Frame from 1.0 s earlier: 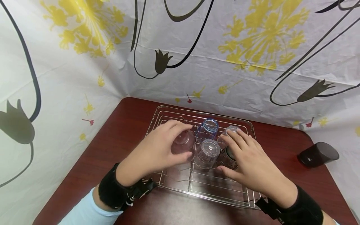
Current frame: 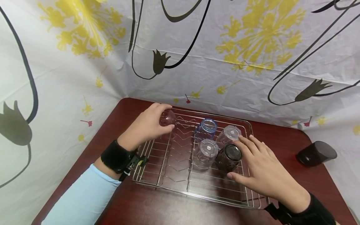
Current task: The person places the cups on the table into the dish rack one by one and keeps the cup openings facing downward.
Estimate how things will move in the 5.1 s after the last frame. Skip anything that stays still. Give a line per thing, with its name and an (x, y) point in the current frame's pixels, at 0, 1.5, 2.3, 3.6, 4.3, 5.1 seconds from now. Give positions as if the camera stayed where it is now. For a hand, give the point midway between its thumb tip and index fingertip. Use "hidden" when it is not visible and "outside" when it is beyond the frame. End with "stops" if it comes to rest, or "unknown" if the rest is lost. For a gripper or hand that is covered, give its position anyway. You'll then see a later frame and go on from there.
left hand: (175, 117) (173, 117) (174, 118) (179, 125) (186, 148) (189, 156)
right hand: (232, 157) (241, 164) (243, 166) (241, 164) (243, 163) (272, 152)

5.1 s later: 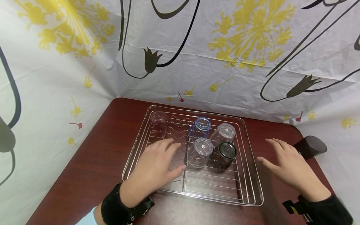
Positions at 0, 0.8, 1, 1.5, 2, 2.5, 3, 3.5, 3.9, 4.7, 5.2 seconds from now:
smooth smoky black cup: (310, 147) (310, 147) (310, 147) (310, 147) (310, 147) (310, 147) (310, 147) (310, 147) (300, 146) (287, 134) (276, 130)
right hand: (265, 149) (289, 144) (295, 141) (301, 141) (308, 138) (311, 137) (310, 137) (305, 137) (306, 137) (289, 126) (277, 125)

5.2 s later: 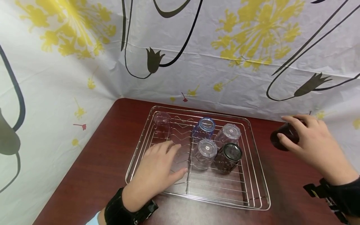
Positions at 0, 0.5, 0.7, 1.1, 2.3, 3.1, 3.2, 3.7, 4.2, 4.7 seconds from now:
smooth smoky black cup: (286, 136) (256, 141) (245, 145) (234, 150) (197, 162) (189, 166) (189, 166) (189, 165) (190, 162) (189, 160)
left hand: (184, 159) (185, 159) (186, 159) (186, 160) (190, 165) (190, 169) (190, 169) (187, 169) (182, 166) (182, 162)
right hand: (285, 127) (254, 135) (243, 139) (231, 144) (192, 164) (187, 173) (188, 174) (190, 172) (193, 169) (197, 164)

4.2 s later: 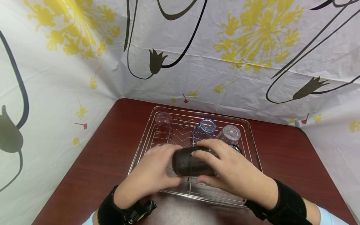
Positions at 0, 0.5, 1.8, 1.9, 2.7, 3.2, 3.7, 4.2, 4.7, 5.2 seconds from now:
smooth smoky black cup: (192, 161) (192, 159) (185, 160) (185, 161) (166, 149) (160, 141) stops
left hand: (184, 166) (184, 161) (199, 161) (199, 161) (177, 148) (170, 140) (167, 136) (168, 136) stops
right hand: (196, 168) (200, 163) (194, 162) (194, 163) (213, 156) (221, 159) (226, 161) (228, 164) stops

